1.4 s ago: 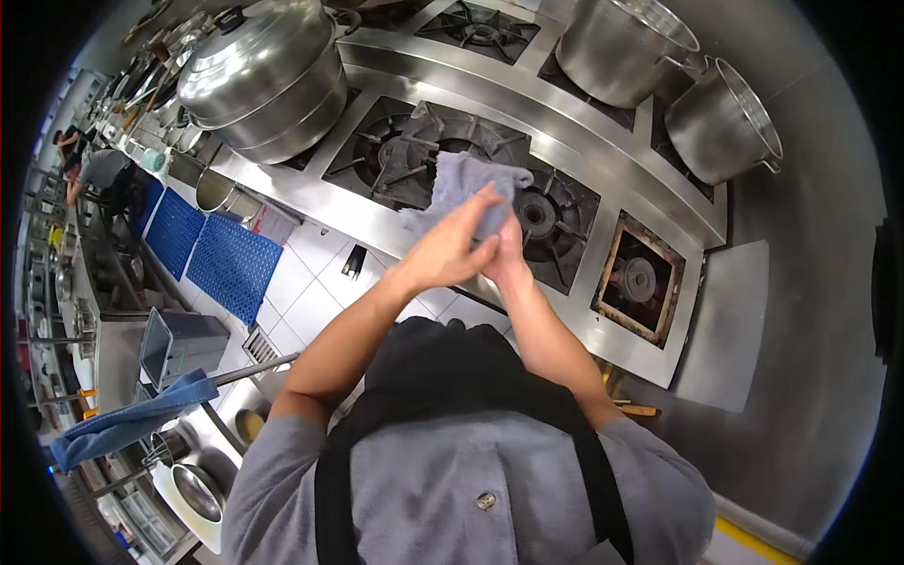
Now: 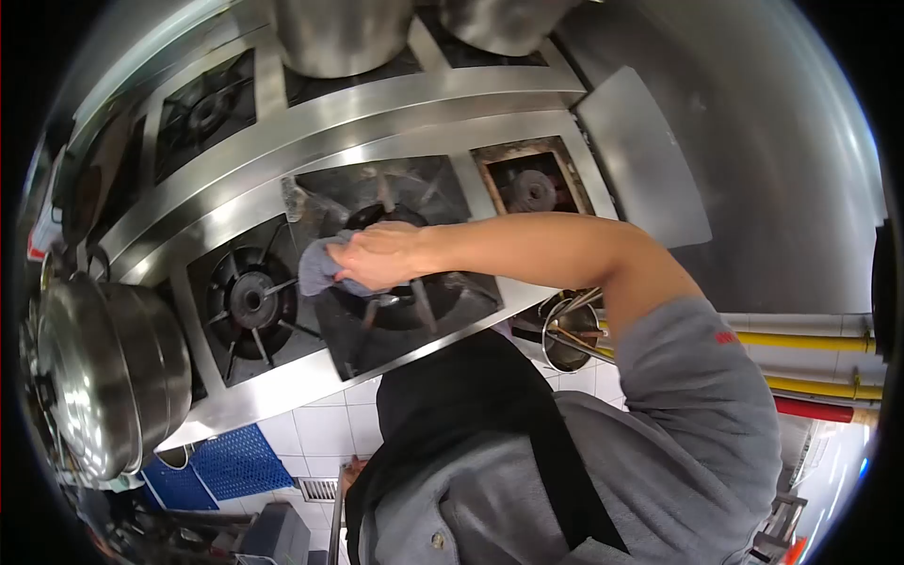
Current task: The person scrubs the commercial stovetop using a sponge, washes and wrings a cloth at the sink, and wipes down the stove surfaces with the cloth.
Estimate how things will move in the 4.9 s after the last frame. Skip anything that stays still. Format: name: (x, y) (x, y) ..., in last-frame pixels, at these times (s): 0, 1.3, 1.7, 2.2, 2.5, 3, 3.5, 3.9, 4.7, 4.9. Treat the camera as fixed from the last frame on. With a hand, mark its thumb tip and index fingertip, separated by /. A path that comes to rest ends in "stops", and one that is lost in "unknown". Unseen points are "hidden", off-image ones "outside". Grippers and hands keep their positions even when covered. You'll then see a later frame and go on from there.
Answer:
gray-blue cloth: (325, 268) (507, 200) (516, 196) (529, 121) (449, 130) (515, 280) (485, 314) (568, 261) (610, 241) (616, 279)
square black burner grate: (391, 266) (537, 193) stops
left hand: (350, 450)/(367, 460) (437, 447)/(445, 454) (430, 444)/(438, 449) (432, 451)/(443, 453) (441, 473)/(451, 471) (339, 465)/(352, 467) (337, 500)/(351, 501) (329, 482)/(341, 484) (343, 462)/(351, 469) (342, 476)/(351, 482)
right hand: (345, 276)/(351, 254) (518, 204)/(517, 194) (526, 199)/(528, 187) (522, 128)/(517, 122) (446, 138)/(442, 135) (523, 290)/(520, 274) (489, 329)/(487, 312) (553, 281)/(555, 263) (605, 253)/(607, 240) (616, 270)/(614, 270)

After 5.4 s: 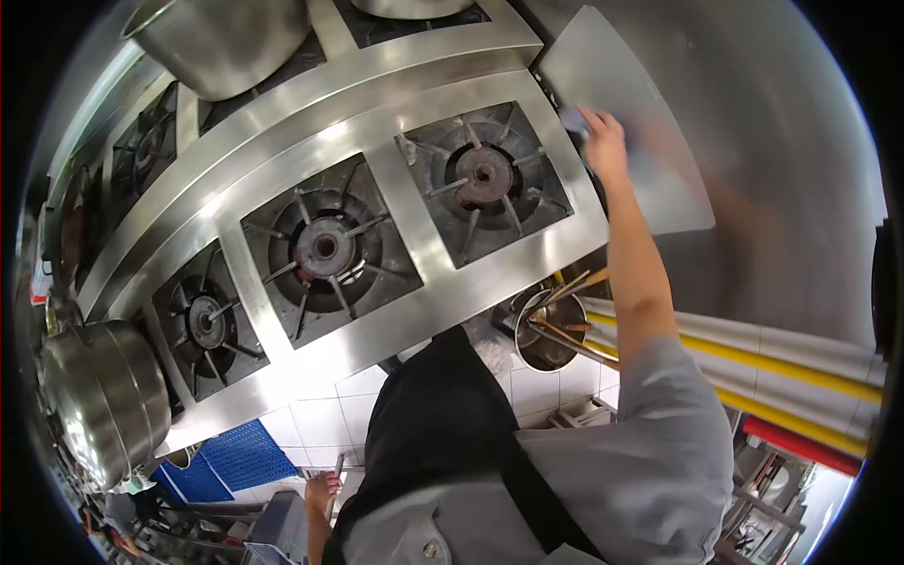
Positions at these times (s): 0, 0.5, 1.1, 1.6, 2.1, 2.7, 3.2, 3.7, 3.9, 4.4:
gray-blue cloth: (576, 123) (595, 227) (458, 98) (249, 193) (209, 221) (263, 182) (394, 189) (428, 304) (306, 368) (242, 314)
left hand: (324, 470)/(336, 475) (369, 465)/(371, 462) (348, 473)/(365, 475) (321, 480)/(337, 478) (365, 505)/(374, 501) (312, 483)/(327, 481) (325, 480)/(340, 478) (337, 487)/(351, 485) (349, 502)/(364, 501) (295, 488)/(311, 488)
right hand: (591, 134)/(580, 113) (601, 244)/(586, 220) (435, 94)/(436, 99) (226, 210)/(233, 203) (231, 224)/(207, 237) (282, 185)/(253, 194) (391, 205)/(389, 184) (435, 330)/(417, 312) (322, 391)/(302, 371) (247, 324)/(237, 304)

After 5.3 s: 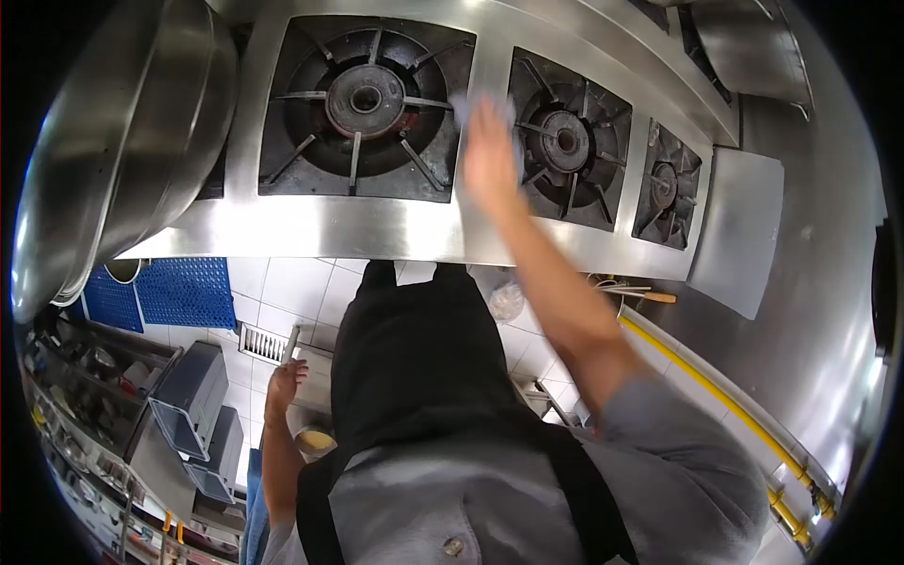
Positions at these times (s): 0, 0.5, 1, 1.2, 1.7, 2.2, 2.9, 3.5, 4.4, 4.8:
gray-blue cloth: (483, 119) (264, 229) (546, 228) (632, 249) (681, 265) (692, 277) (521, 269) (599, 255) (444, 286) outside
left hand: (290, 357)/(304, 362) (303, 382)/(317, 383) (311, 339)/(322, 349) (327, 306)/(335, 316) (351, 314)/(350, 330) (373, 280)/(360, 299) (340, 309)/(317, 314) (332, 292)/(313, 300) (267, 346)/(268, 346) (46, 331)/(59, 304)
right hand: (474, 139)/(478, 105) (255, 262)/(241, 230) (535, 255)/(535, 231) (621, 261)/(627, 244) (673, 267)/(681, 259) (684, 279)/(692, 279) (539, 265)/(529, 262) (583, 256)/(599, 251) (441, 237)/(435, 252) outside

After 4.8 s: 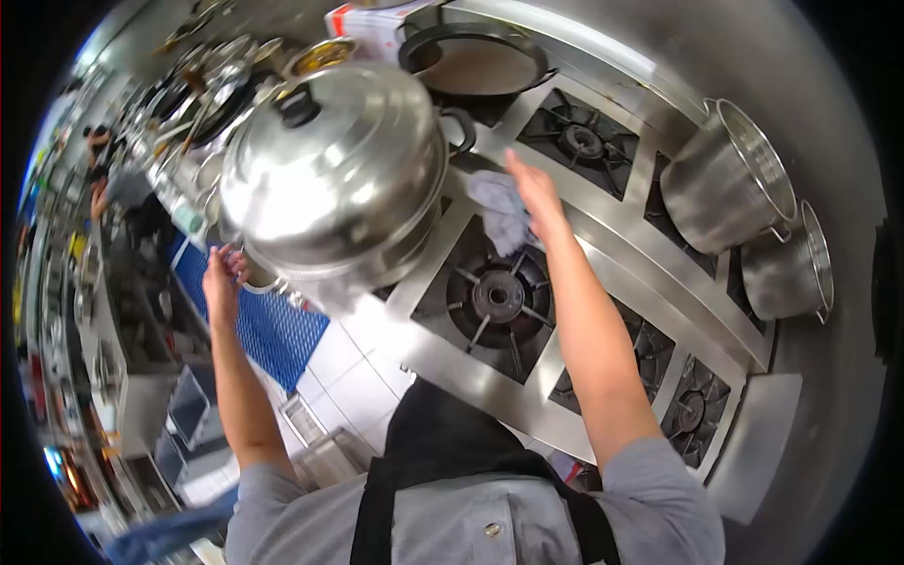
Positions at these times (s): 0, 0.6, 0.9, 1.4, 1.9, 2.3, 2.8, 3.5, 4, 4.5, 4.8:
gray-blue cloth: (500, 209) (467, 171) (467, 176) (655, 335) (732, 500) (721, 521) (715, 520) (707, 519) (646, 434) (668, 307) (451, 172)
large lidded steel steamer pot: (339, 181) (338, 181) (348, 173) (527, 252) (738, 421) (743, 431) (756, 437) (750, 414) stops
left hand: (216, 251)/(233, 250) (239, 173)/(244, 174) (254, 160)/(259, 158) (368, 176)/(375, 158) (744, 338)/(738, 325) (752, 316)/(747, 321) (774, 340)/(765, 347) (763, 313)/(752, 316) (592, 290)/(597, 292) (297, 401)/(305, 402) (296, 383)/(304, 382)
right hand: (507, 157)/(504, 175) (454, 117)/(461, 135) (468, 119)/(471, 136) (692, 277)/(674, 285) (767, 478)/(753, 479) (749, 509)/(738, 511) (738, 514)/(735, 509) (735, 518)/(724, 509) (657, 441)/(659, 434) (643, 293)/(651, 297) (441, 190)/(443, 174)

